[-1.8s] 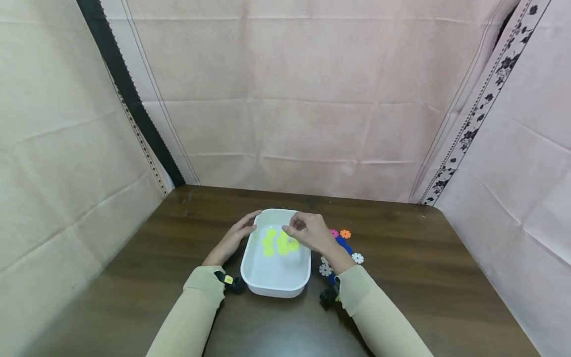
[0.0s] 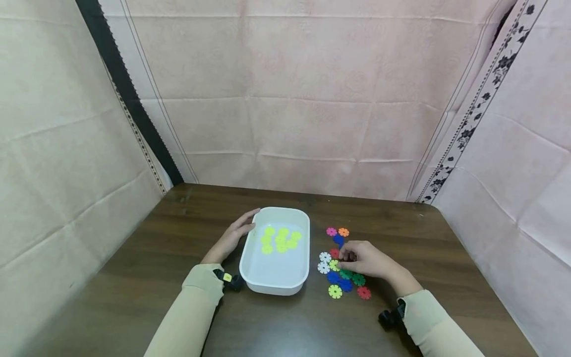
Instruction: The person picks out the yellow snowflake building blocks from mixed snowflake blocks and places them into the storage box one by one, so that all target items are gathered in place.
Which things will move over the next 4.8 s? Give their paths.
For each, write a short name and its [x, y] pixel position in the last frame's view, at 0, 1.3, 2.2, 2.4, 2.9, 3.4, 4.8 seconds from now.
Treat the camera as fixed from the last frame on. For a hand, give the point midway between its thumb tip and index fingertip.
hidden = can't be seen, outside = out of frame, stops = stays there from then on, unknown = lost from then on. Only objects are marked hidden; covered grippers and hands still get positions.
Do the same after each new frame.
yellow snowflake block: [335, 265] [335, 265] [336, 263] [337, 263] [333, 256] [325, 246] [293, 250]
right hand: [337, 264] [334, 266] [335, 264] [335, 262] [333, 254] [324, 245] [287, 245]

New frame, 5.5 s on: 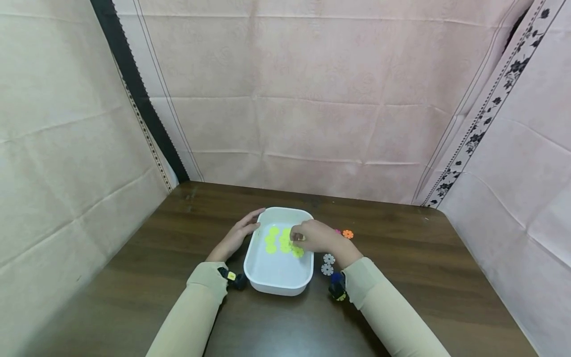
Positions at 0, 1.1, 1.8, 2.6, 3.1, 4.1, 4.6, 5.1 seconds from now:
right hand: [290, 244] [291, 237] [322, 231] [333, 274] [333, 293] [333, 293] [333, 287] [332, 285]

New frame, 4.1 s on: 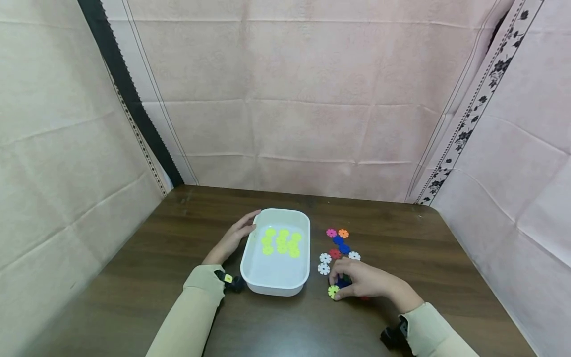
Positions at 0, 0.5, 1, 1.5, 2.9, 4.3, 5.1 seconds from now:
yellow snowflake block: [334, 292] [333, 287] [333, 284] [333, 280] [270, 257] [266, 262] [265, 264]
right hand: [330, 292] [330, 286] [329, 284] [327, 278] [268, 254] [264, 257] [286, 244]

